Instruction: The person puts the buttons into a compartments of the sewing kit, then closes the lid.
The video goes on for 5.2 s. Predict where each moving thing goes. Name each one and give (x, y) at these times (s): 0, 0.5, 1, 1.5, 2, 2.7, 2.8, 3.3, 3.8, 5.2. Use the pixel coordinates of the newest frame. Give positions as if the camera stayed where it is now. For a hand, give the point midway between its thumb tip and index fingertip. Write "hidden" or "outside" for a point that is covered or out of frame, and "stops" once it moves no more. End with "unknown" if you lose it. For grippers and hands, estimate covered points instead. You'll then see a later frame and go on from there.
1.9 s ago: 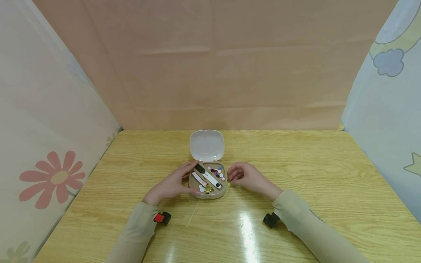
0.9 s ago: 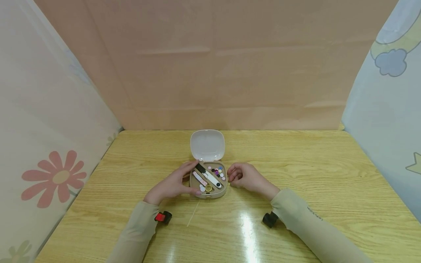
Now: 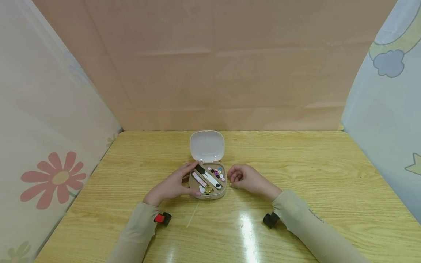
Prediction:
small yellow button: (230, 185) (231, 183) (235, 177) (236, 174) (232, 169) (224, 166) (223, 166) (220, 166) (219, 165) hidden
right hand: (233, 184) (233, 183) (237, 176) (239, 173) (237, 166) (229, 162) (228, 162) (224, 162) (223, 162) (245, 158)

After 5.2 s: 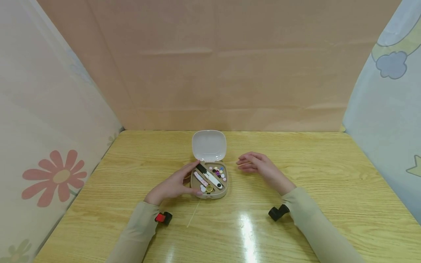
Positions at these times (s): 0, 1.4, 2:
right hand: (246, 158) (242, 133) (242, 135)

